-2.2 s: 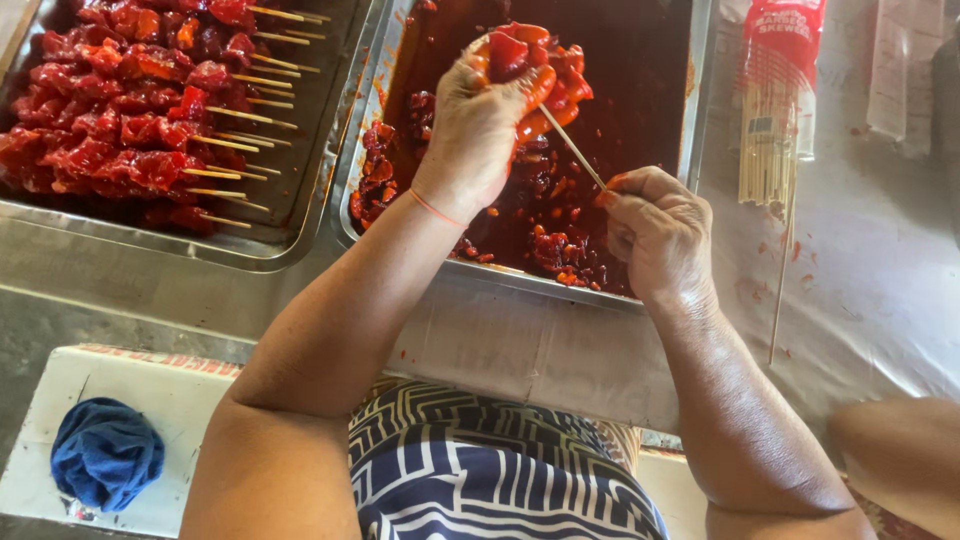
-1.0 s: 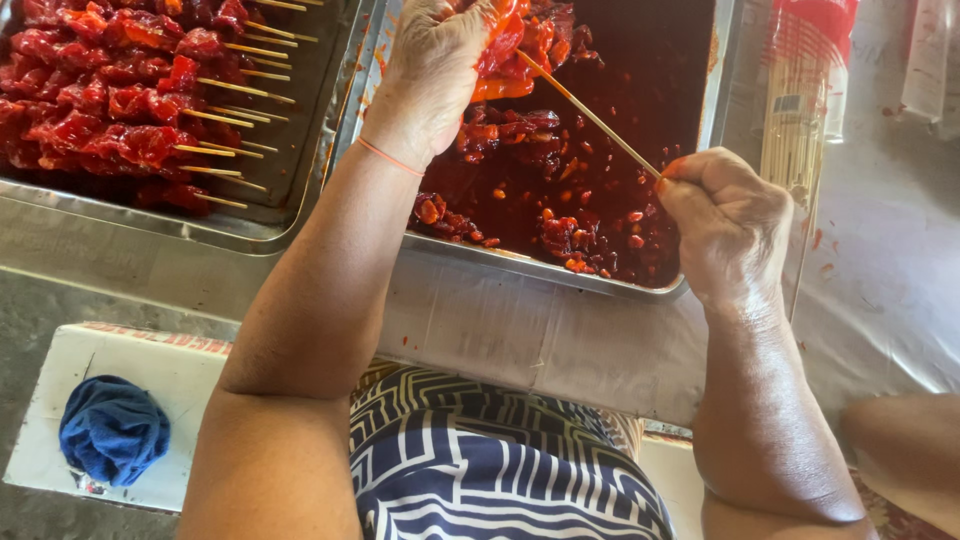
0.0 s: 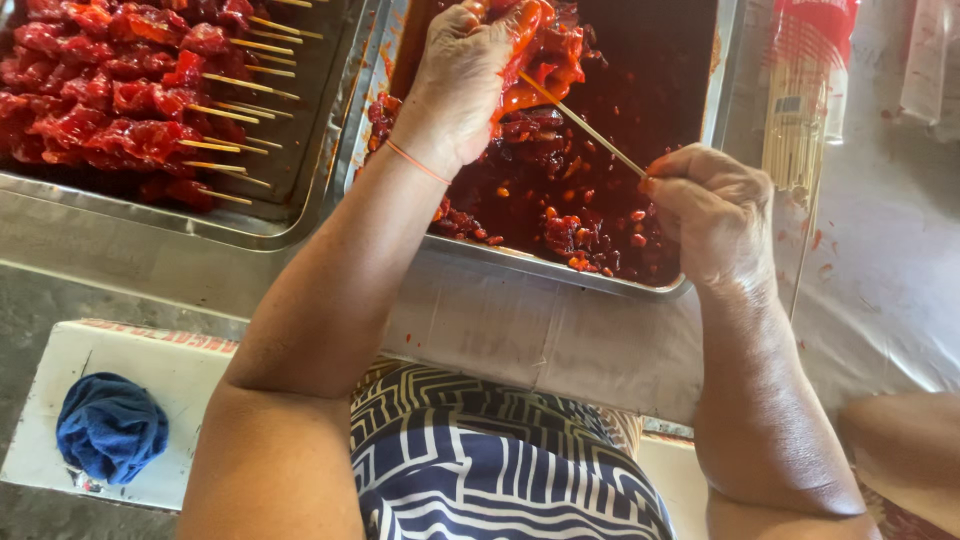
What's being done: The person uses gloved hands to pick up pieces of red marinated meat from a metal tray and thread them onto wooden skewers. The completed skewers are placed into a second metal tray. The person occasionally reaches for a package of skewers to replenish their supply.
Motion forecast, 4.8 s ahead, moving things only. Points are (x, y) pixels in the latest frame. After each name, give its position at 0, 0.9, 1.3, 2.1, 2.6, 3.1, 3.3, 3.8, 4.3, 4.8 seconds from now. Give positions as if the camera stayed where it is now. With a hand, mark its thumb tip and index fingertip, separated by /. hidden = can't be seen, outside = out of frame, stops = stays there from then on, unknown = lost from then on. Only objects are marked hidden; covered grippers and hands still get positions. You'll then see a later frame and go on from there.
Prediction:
wooden skewer: (578, 120) (563, 111) (573, 101) (626, 85) (586, 72) (591, 75) (586, 78) (590, 76) (594, 71) (606, 49)
red marinated meat chunk: (537, 42) (550, 36) (557, 62) (610, 55) (587, 75) (547, 28) (545, 37) (548, 30) (553, 21) outside
left hand: (536, 2)/(549, 3) (544, 21)/(575, 15) (542, 1)/(564, 6) (604, 89)/(625, 65) (561, 52)/(572, 38) outside (492, 2)/outside outside (522, 1)/outside outside
right hand: (660, 180)/(652, 179) (598, 196)/(595, 193) (617, 177)/(612, 177) (668, 154)/(664, 151) (660, 153)/(663, 165) (673, 149)/(677, 160) (674, 153)/(676, 158) (676, 148)/(676, 159) (669, 144)/(672, 161) (679, 138)/(680, 159)

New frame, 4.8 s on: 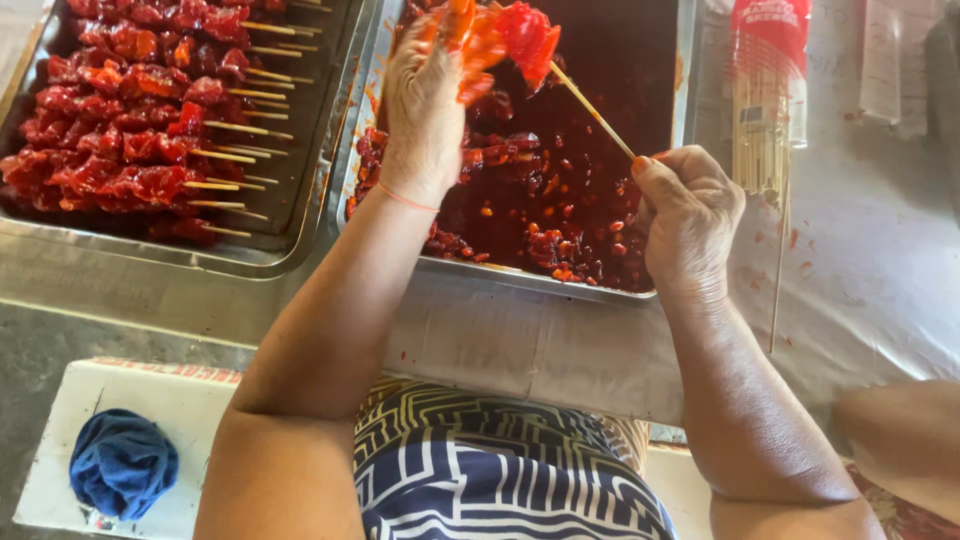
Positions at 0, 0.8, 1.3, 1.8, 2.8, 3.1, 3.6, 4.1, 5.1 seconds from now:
wooden skewer: (571, 87) (569, 113) hidden hidden hidden (626, 89) (566, 115) (567, 116) (561, 111)
red marinated meat chunk: (528, 40) (611, 154) (671, 113) (679, 117) (677, 115) (656, 127) (617, 156) (617, 156) (608, 154)
red marinated meat chunk: hidden hidden hidden (525, 160) (520, 93) (467, 30) (457, 28) (472, 42) (489, 41)
left hand: (449, 19)/(480, 3) (606, 133)/(624, 135) (486, 107)/(484, 81) (498, 170)/(497, 166) (517, 101)/(526, 105) (479, 39)/(489, 35) (457, 19)/(472, 9) (471, 34)/(488, 11) (463, 17)/(492, 28)
right hand: (644, 161)/(647, 180) (631, 167)/(634, 185) (692, 129)/(697, 152) (697, 129)/(709, 152) (698, 127)/(706, 151) (677, 138)/(683, 159) (643, 168)/(644, 177) (641, 166)/(643, 178) (628, 163)/(630, 181)

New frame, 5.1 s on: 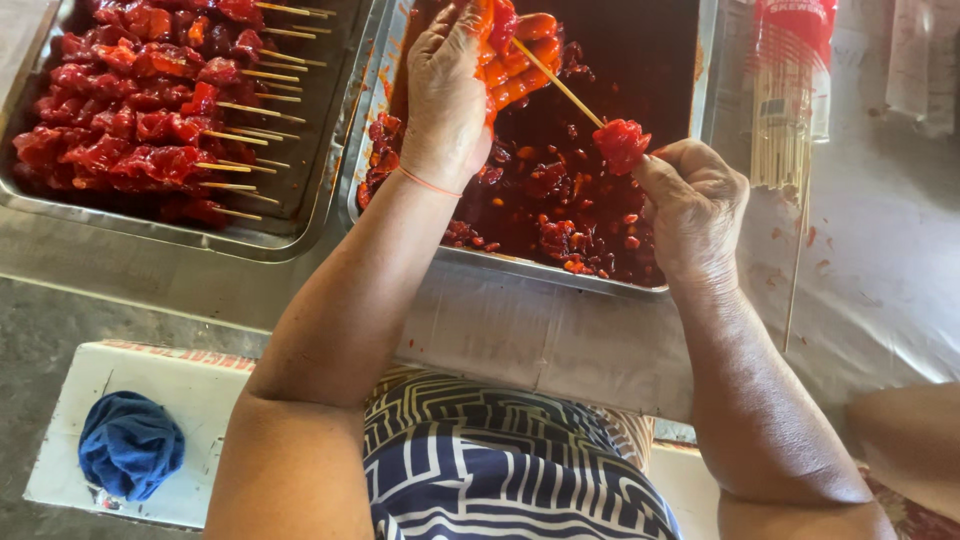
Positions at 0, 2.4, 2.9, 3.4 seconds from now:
red marinated meat chunk: (621, 144) hidden hidden (651, 146)
right hand: (642, 154)/(643, 172) (730, 140)/(731, 182) unknown

